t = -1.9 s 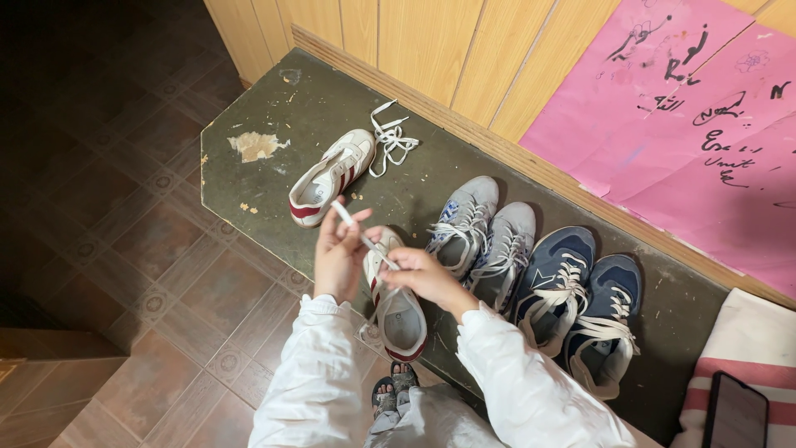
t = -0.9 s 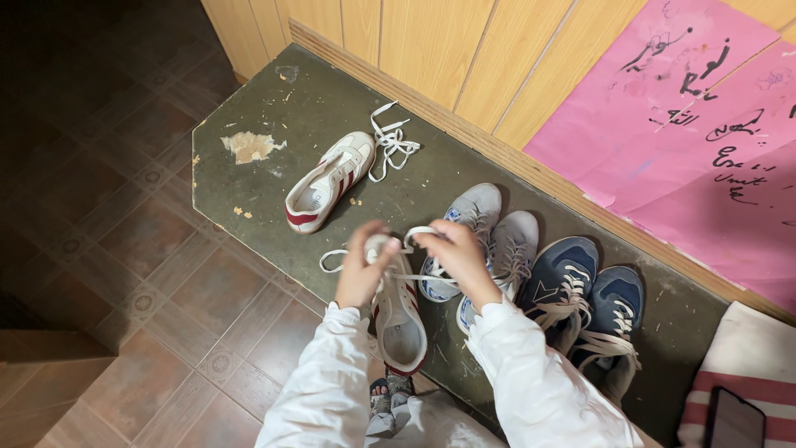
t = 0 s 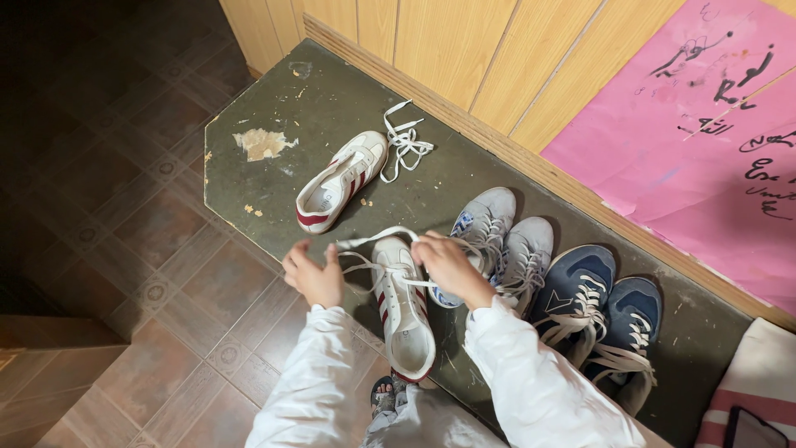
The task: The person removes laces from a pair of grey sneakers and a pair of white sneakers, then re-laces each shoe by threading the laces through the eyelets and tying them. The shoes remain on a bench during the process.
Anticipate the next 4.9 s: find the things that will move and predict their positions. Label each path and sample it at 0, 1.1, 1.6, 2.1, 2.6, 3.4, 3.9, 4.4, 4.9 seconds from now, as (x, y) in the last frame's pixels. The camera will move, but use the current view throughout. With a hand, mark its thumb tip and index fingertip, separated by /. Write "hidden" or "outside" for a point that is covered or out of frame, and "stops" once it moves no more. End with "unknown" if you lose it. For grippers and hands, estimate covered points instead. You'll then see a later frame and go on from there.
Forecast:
white sneaker with red stripes: (403, 309) (404, 320) (405, 321) (404, 325) (403, 334) (402, 336) (400, 341) (403, 327) (407, 325)
white shoelace: (381, 241) (353, 266) (354, 264) (355, 266) (357, 270) (357, 268) (357, 270) (366, 272) (393, 283)
left hand: (332, 250)/(313, 246) (394, 295)/(380, 279) (392, 292)/(375, 281) (390, 293)/(374, 278) (385, 293)/(375, 277) (378, 289)/(378, 276) (379, 291)/(378, 278) (379, 289)/(374, 285) (386, 290)/(380, 275)
right hand: (416, 249)/(419, 257) (386, 267)/(380, 265) (386, 275)/(382, 271) (384, 278)/(382, 274) (385, 281)/(385, 277) (391, 290)/(391, 284) (386, 291)/(391, 285) (401, 307)/(409, 302) (438, 297)/(443, 291)

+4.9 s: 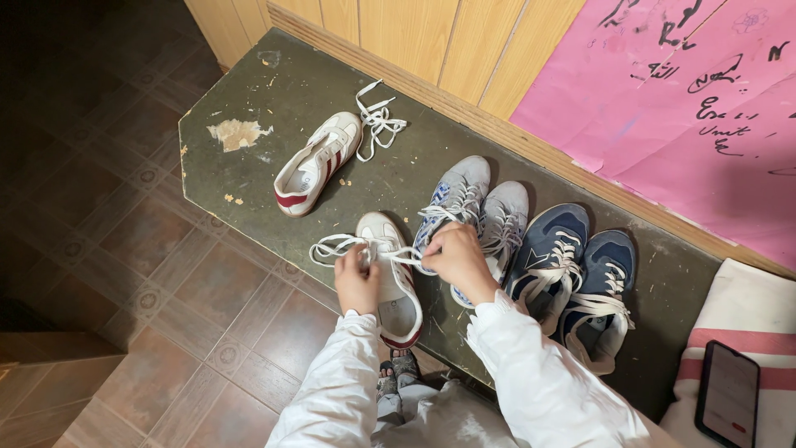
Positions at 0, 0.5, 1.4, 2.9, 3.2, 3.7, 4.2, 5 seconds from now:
white shoelace: (379, 253) (396, 255) (365, 244) (388, 230) (386, 224) (377, 223) (376, 226) (380, 242)
left hand: (375, 262)/(368, 249) (389, 263)/(388, 249) (367, 241)/(370, 243) (383, 216)/(383, 216) (384, 217)/(385, 216) (379, 225)/(383, 223) (380, 229)/(382, 224) (393, 268)/(362, 260)
right hand: (423, 262)/(428, 256) (441, 223)/(445, 217) (380, 261)/(387, 253) (400, 219)/(399, 203) (396, 221)/(393, 212) (391, 229)/(387, 219) (383, 241)/(384, 253) (410, 200)/(403, 220)

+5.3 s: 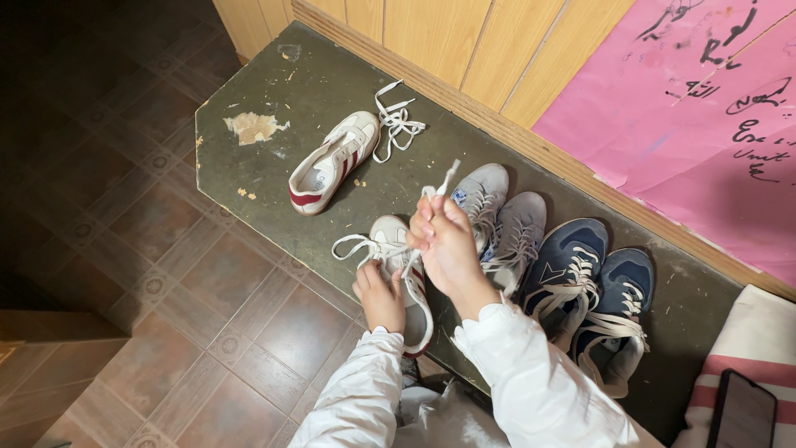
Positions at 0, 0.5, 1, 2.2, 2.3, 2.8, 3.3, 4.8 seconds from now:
white shoelace: (393, 249) (394, 246) (396, 241) (380, 247) (381, 245) (391, 250) (422, 254) (424, 258)
left hand: (400, 271)/(378, 261) (396, 271)/(384, 260) (397, 271)/(383, 262) (410, 287)/(378, 255) (417, 293)/(382, 257) (409, 279)/(381, 256) (411, 277)/(382, 256) (411, 271)/(382, 252)
right hand: (436, 194)/(428, 215) (448, 178)/(444, 204) (456, 171)/(450, 192) (401, 254)/(403, 245) (399, 251)/(401, 245) (403, 252)/(403, 260) (418, 247)/(416, 259) (423, 251)/(421, 259)

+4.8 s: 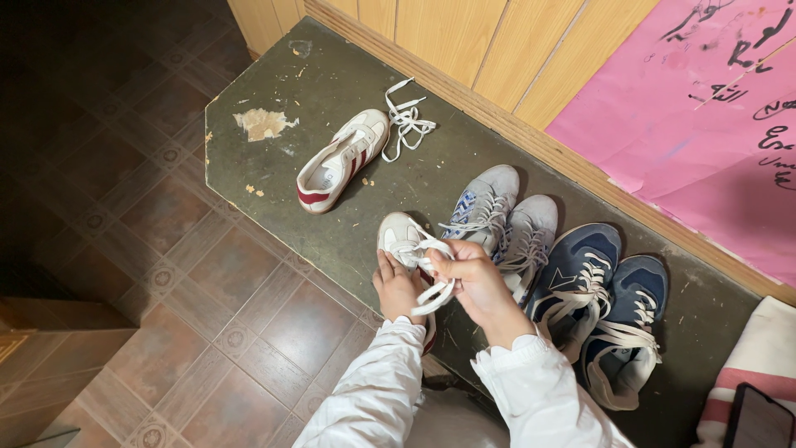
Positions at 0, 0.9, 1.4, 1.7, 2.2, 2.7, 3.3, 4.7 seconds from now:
white sneaker with red stripes: (414, 279) (410, 285) (412, 282) (414, 283) (416, 288) (416, 301) (412, 311) (443, 320)
white shoelace: (434, 261) (412, 257) (421, 256) (419, 254) (442, 264) (473, 277) (418, 264) (466, 257)
left hand: (418, 272)/(389, 252) (410, 273)/(393, 245) (405, 272)/(391, 254) (403, 274)/(396, 256) (416, 277)/(410, 256) (407, 275)/(413, 262) (409, 273)/(401, 266) (419, 268)/(405, 228)
right hand: (432, 253)/(431, 262) (424, 261)/(410, 244) (427, 238)/(422, 240) (429, 244)/(422, 245) (452, 221)/(442, 225) (525, 210)/(509, 211) (421, 269)/(421, 256) (513, 231)/(486, 214)

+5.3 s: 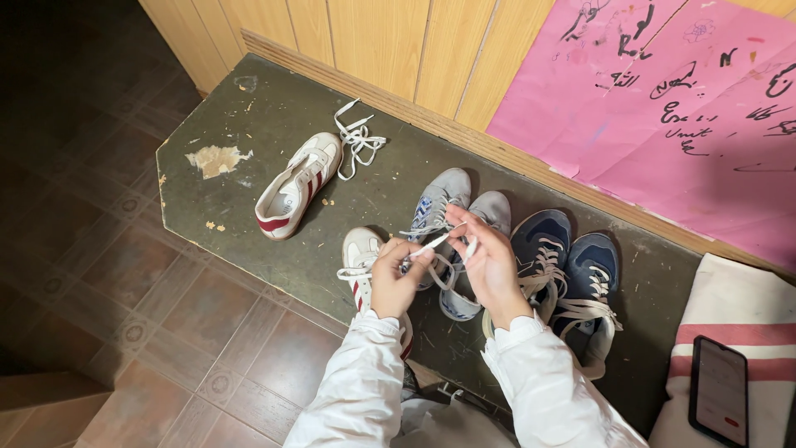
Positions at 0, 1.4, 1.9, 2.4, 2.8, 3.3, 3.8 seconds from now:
white shoelace: (429, 250) (370, 267) (388, 250) (394, 251) (394, 254) (397, 256) (403, 258)
left hand: (428, 254)/(425, 251) (369, 292)/(356, 271) (355, 293)/(355, 274) (350, 292)/(354, 273) (350, 292)/(353, 273) (351, 291)/(353, 274) (355, 280)/(356, 276)
right hand: (476, 221)/(460, 231) (377, 276)/(373, 266) (412, 242)/(420, 222) (377, 267)/(368, 262) (367, 274)/(367, 269) stops

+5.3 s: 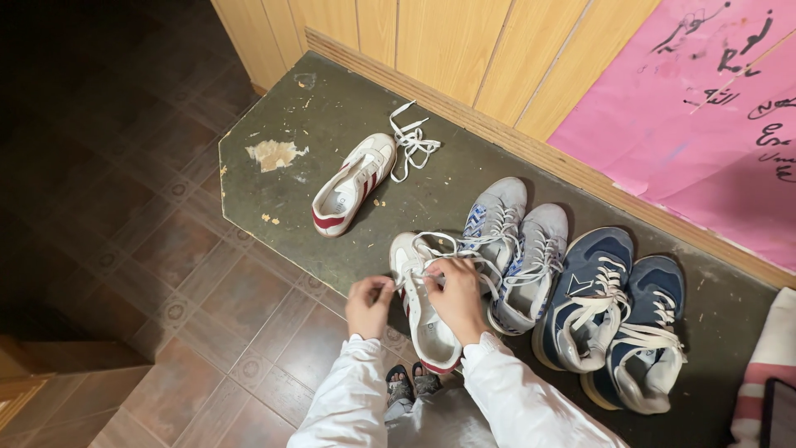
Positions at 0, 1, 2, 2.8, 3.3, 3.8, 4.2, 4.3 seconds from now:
white shoelace: (435, 253) (442, 256) (423, 270) (434, 262) (422, 271) (411, 279) (422, 266) (427, 264)
left hand: (389, 286)/(383, 280) (366, 274)/(365, 277) (361, 314)/(355, 309) (402, 287)/(398, 287) (377, 300)/(375, 298) (349, 311)/(346, 309) (382, 297)/(366, 288) (400, 294)/(378, 276)
right hand: (427, 279)/(430, 272) (415, 290)/(424, 288) stops

